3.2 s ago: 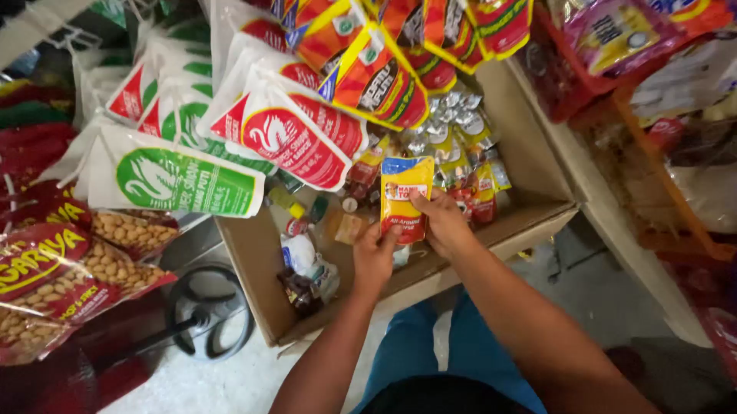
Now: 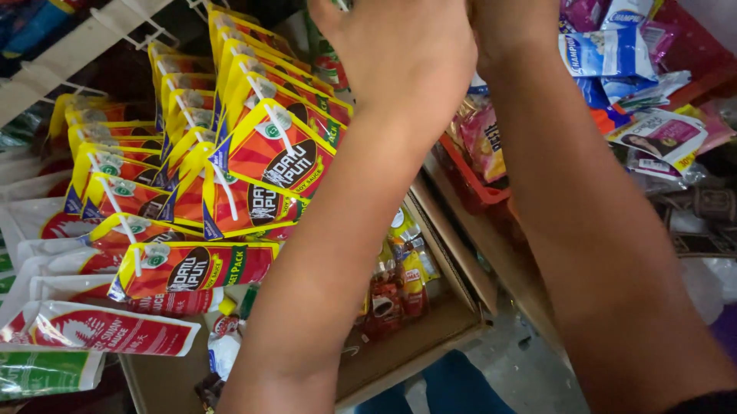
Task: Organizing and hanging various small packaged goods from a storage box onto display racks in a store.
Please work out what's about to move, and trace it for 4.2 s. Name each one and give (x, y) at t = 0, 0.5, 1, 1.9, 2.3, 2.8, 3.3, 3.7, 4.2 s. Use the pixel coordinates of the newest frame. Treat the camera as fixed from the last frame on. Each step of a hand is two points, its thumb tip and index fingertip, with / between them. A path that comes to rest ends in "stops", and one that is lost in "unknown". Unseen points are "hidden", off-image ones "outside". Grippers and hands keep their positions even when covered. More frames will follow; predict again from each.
yellow Mang Tomas sauce pouch: hidden hidden hidden (297, 238) (306, 233) (292, 286) (298, 327) (322, 340) (399, 291)

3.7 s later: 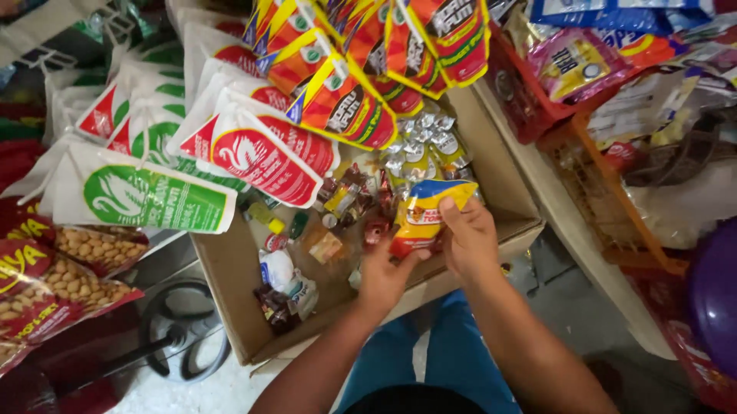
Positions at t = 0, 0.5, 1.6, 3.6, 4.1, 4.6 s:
yellow Mang Tomas sauce pouch: (427, 216) (537, 133) outside hidden hidden hidden
left hand: (428, 252)/(413, 228) (543, 119)/(527, 102) outside outside (554, 117)/(575, 83) (437, 236)/(439, 221)
right hand: (448, 197)/(437, 189) (546, 120)/(542, 119) outside unknown

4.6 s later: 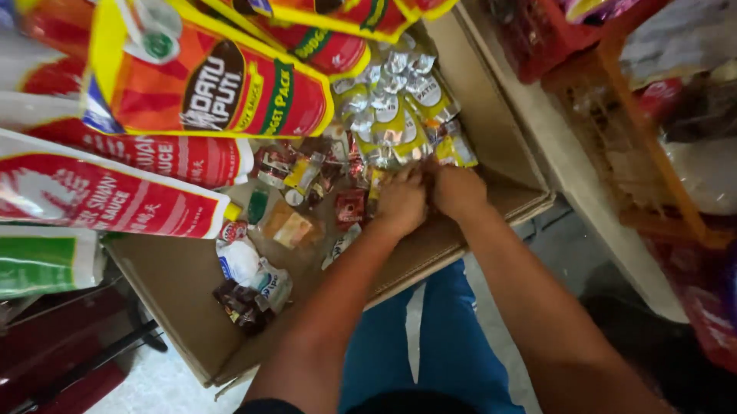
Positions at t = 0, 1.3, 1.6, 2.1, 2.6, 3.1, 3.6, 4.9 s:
yellow Mang Tomas sauce pouch: hidden (439, 173) (438, 173) (446, 175) (470, 154) hidden hidden hidden
red Nescafe packet: hidden (401, 206) (381, 213) (365, 209) stops
brown Mama Sita's mix packet: hidden (348, 171) (333, 170) stops
left hand: (424, 198)/(426, 177) (403, 217)/(397, 183) (392, 208)/(382, 193) (429, 173)/(429, 141) (455, 162)/(450, 158) outside outside outside
right hand: (429, 178)/(428, 171) (460, 167)/(460, 165) (453, 179)/(443, 167) (454, 167)/(450, 155) (469, 149)/(460, 138) outside outside unknown

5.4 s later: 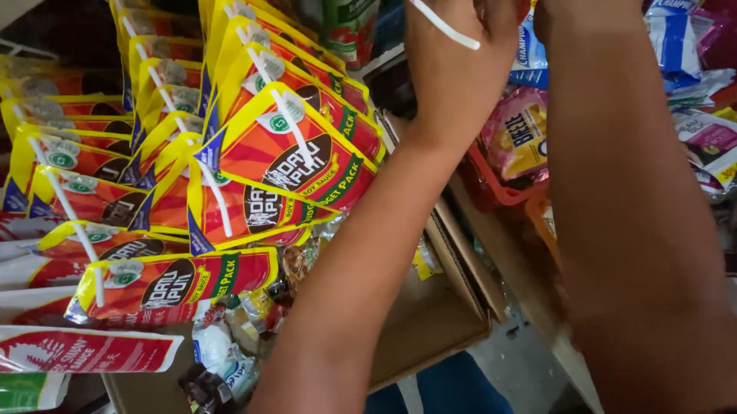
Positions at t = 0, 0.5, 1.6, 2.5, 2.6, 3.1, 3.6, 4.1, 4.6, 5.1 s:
orange prawn crackers bag: hidden hidden hidden (333, 285) (333, 292) (315, 304) (297, 385) outside outside hidden
left hand: outside (467, 178)/(472, 151) (386, 258)/(392, 241) (309, 293)/(307, 291) (294, 298)/(293, 295) (301, 344)/(295, 317) outside outside outside outside

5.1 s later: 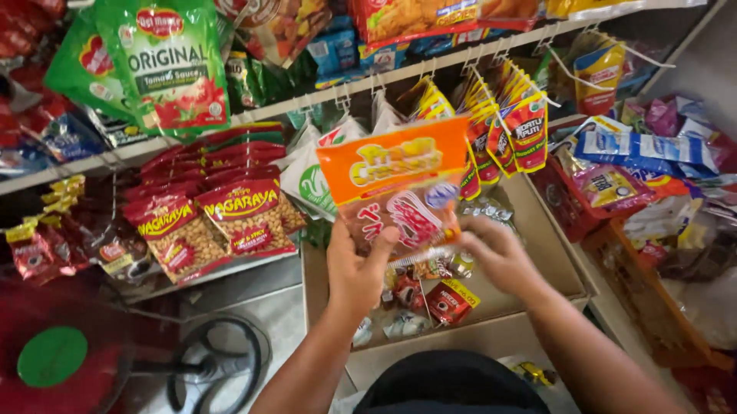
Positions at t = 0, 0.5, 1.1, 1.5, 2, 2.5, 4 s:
orange prawn crackers bag: (397, 190) (562, 159) outside outside outside outside outside
left hand: (393, 229)/(375, 200) (523, 171)/(507, 136) outside outside outside outside outside
right hand: (464, 238)/(459, 234) (602, 118)/(595, 102) outside outside outside outside outside

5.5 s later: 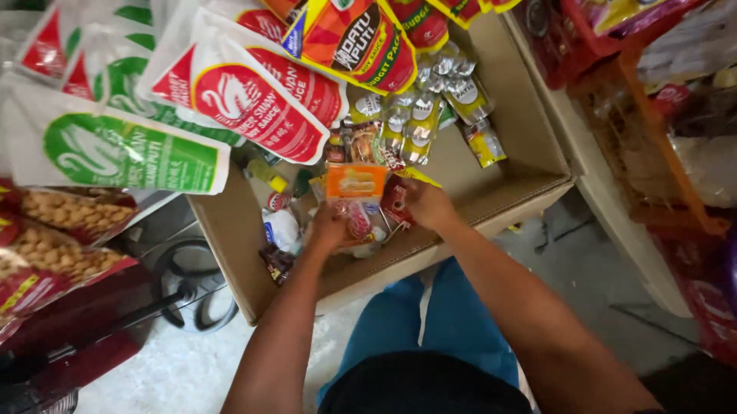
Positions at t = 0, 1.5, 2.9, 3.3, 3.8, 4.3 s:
small orange-topped snack packet: (355, 201) (298, 224) stops
red and yellow bread crumbs packet: hidden hidden (377, 154) (382, 154) (392, 164) (419, 200)
small yellow and silver sachet: (485, 144) (435, 218) (436, 215) (434, 218) (442, 218) hidden
left hand: (342, 214)/(338, 205) (422, 179)/(421, 171) (363, 171)/(360, 150) (378, 170)/(370, 139) (384, 180)/(386, 165) (405, 241)/(408, 220)
right hand: (407, 197)/(406, 179) (452, 203)/(454, 199) (445, 196)/(454, 195) (444, 199)/(451, 198) (433, 189)/(434, 188) (439, 194)/(433, 189)

